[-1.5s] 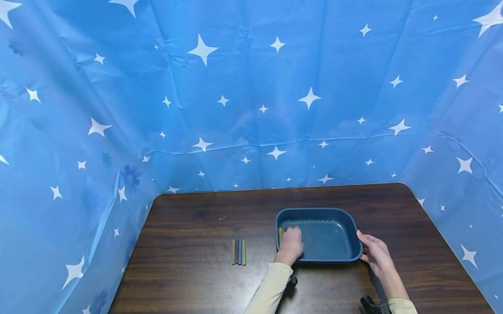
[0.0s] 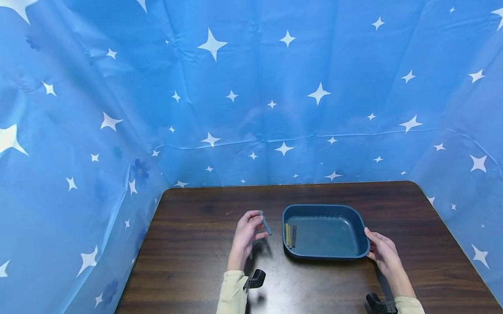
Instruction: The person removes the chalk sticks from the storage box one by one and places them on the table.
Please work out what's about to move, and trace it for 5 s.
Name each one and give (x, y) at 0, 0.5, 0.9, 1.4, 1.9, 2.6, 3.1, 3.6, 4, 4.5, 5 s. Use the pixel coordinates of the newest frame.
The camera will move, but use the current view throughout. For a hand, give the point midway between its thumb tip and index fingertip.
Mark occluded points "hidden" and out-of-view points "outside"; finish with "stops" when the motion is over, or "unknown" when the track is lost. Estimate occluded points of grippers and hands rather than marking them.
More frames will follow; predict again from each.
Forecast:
blue chalk stick: (266, 224) (235, 236) (235, 244) hidden hidden (240, 247) stops
left hand: (257, 211) (230, 223) (229, 230) (234, 231) (234, 225) (264, 211) (287, 212) (293, 216) stops

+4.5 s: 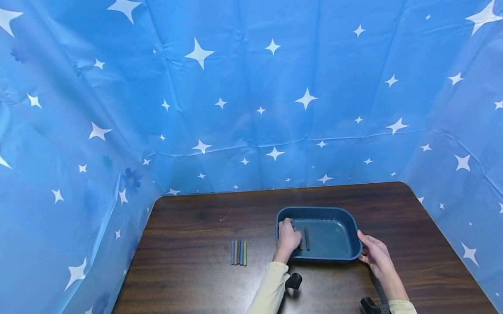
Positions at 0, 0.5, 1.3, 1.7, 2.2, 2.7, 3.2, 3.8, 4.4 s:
yellow chalk stick: hidden hidden (305, 240) (308, 242) (308, 237) (281, 229) (241, 235) (226, 252) (230, 252)
left hand: (287, 220) (286, 217) (292, 230) (299, 230) (297, 223) (271, 217) (236, 222) (220, 238) (223, 233)

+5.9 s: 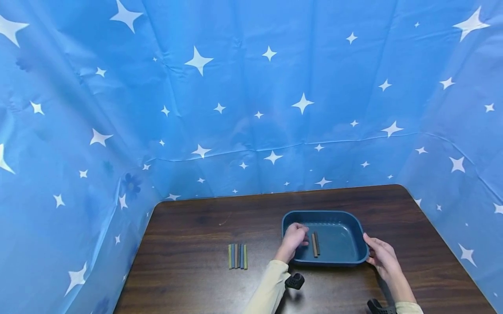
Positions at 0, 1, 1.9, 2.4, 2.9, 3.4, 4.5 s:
light brown chalk stick: (314, 245) (316, 247) (315, 245) (315, 239) (315, 228) (307, 220) (256, 235)
left hand: (299, 224) (303, 231) (302, 232) (304, 227) (302, 216) (293, 207) (251, 223)

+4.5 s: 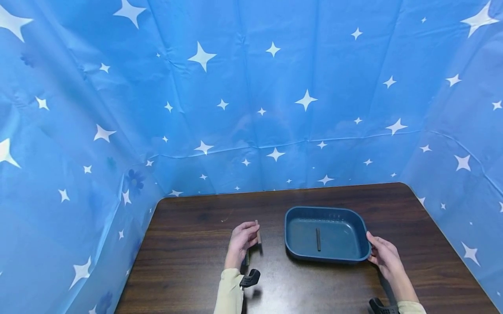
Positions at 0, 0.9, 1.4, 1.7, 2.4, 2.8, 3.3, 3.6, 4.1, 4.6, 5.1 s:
light brown chalk stick: (258, 232) (226, 252) (229, 249) stops
left hand: (253, 221) (222, 238) (226, 238) (228, 237) (230, 228) (256, 212) (291, 210) (301, 213) (304, 224) (306, 230) (307, 229)

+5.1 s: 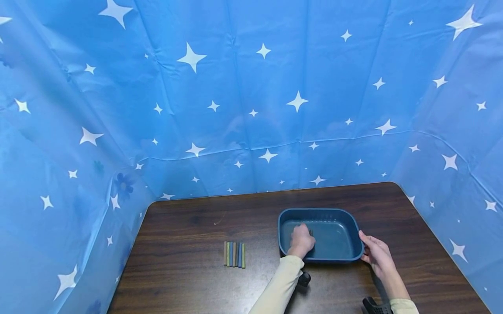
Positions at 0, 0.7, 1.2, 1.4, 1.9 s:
dark gray chalk stick: (311, 235) (306, 226) (274, 219) (252, 221) (223, 236)
left hand: (300, 230) (296, 219) (267, 212) (248, 213) (219, 230)

